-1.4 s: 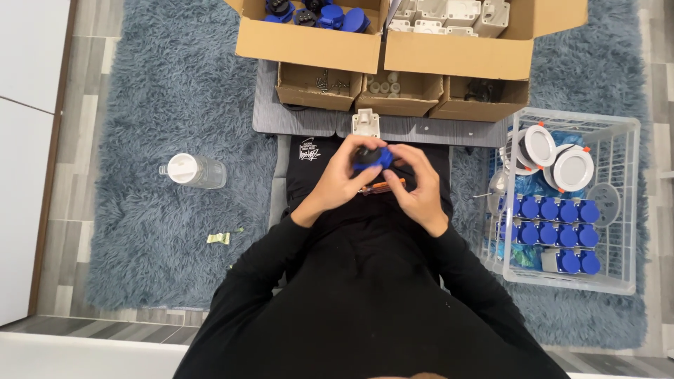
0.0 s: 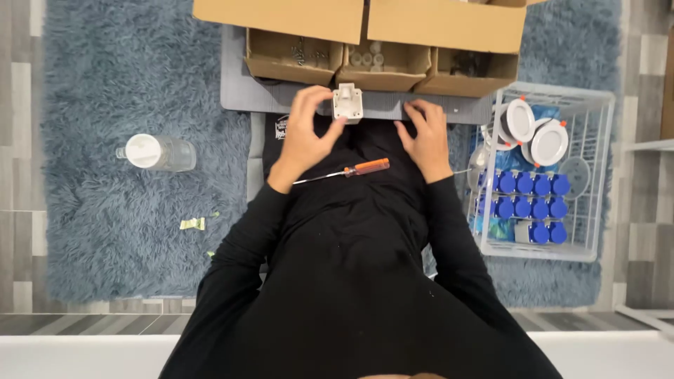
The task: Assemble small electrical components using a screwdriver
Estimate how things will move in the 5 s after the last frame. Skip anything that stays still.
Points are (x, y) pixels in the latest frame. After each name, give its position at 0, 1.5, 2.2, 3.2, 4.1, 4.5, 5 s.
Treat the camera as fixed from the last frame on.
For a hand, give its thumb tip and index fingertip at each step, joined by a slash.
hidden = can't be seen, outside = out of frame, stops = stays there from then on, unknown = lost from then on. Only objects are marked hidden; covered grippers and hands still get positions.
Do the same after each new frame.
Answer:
white plastic housing: (348, 103) (363, 110) (363, 108) (364, 108) (366, 108) (364, 111) (367, 115)
left hand: (345, 117)/(333, 95) (373, 128)/(363, 87) (375, 129)/(365, 86) (374, 130)/(364, 87) (367, 129)/(362, 91) (369, 133)/(361, 95) (371, 135)/(360, 98)
right hand: (397, 121)/(404, 105) (374, 103)/(370, 99) (373, 101)/(366, 98) (371, 101)/(368, 99) (373, 107)/(374, 99) (368, 113)/(364, 108) (400, 102)/(401, 96)

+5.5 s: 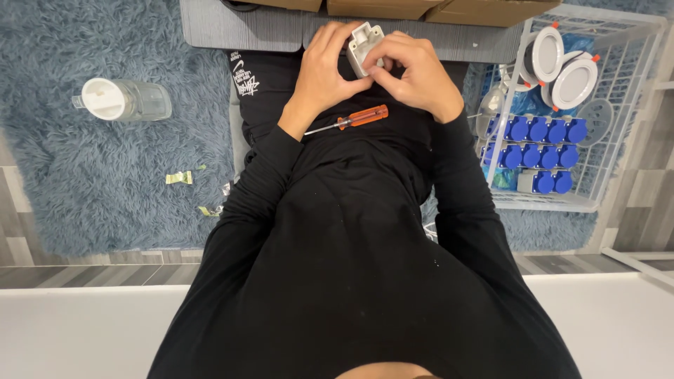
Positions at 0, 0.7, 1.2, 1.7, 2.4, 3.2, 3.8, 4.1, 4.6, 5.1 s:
left hand: (369, 76)/(363, 26) (380, 75)/(363, 19) (380, 73)/(365, 17) (380, 73)/(366, 18) (379, 72)/(367, 18) (381, 74)/(369, 19) (376, 74)/(368, 13) (374, 74)/(366, 26) (369, 75)/(362, 24) (367, 66)/(363, 15)
right hand: (374, 73)/(368, 66) (371, 69)/(370, 68) (372, 67)/(373, 64) (372, 64)/(372, 61) (374, 63)/(373, 61) (376, 62)/(371, 59) (402, 34)/(397, 27) (400, 33)/(394, 29) (383, 45)/(380, 37) (370, 55)/(364, 49)

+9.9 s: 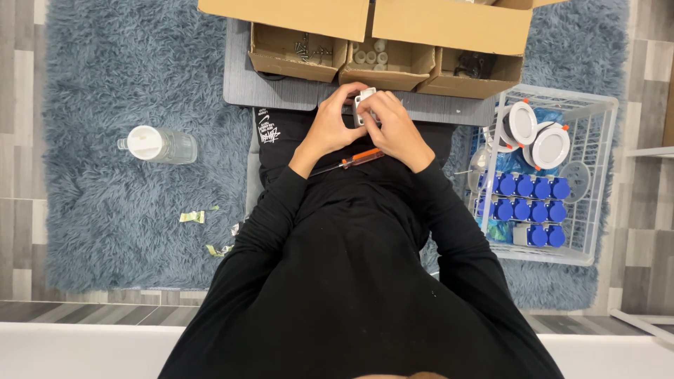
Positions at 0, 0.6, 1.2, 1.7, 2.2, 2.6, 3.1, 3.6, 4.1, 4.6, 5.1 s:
right hand: (363, 111)/(359, 113) (364, 114)/(360, 115) (364, 114)/(360, 114) (365, 113)/(361, 114) (366, 114)/(361, 115) (366, 114)/(362, 115) (367, 115)/(364, 115) (379, 108)/(375, 106) (384, 106)/(382, 102) (382, 99)/(379, 96) (384, 100)/(380, 98)

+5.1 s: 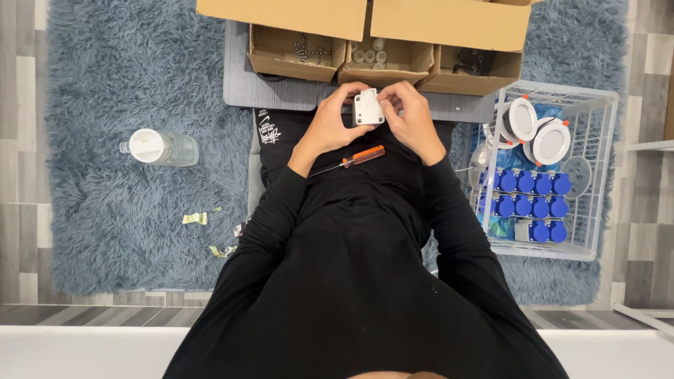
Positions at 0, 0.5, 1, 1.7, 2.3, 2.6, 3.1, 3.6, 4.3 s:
white plastic housing: (369, 107) (368, 108) (368, 107) (368, 107) (368, 108) (368, 107) (368, 107) (368, 108) (357, 123)
left hand: (373, 130)/(367, 87) (373, 130)/(367, 87) (372, 131)/(367, 88) (373, 130)/(367, 87) (373, 131)/(367, 87) (372, 131)/(367, 88) (372, 130)/(367, 87) (373, 131)/(366, 87) (357, 124)/(362, 96)

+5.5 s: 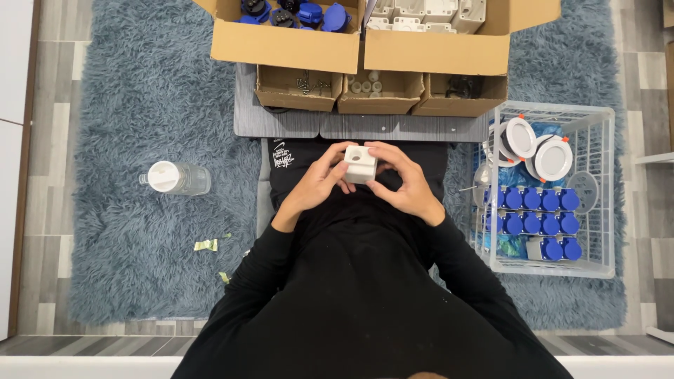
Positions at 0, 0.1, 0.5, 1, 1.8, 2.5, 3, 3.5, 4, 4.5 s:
left hand: (344, 162)/(355, 145) (346, 164)/(355, 146) (356, 181)/(357, 144) (355, 180)/(351, 141) (352, 176)/(353, 146) (353, 179)/(350, 140) (358, 190)/(351, 146) (350, 178)/(349, 144) (359, 184)/(354, 149) (359, 187)/(354, 146)

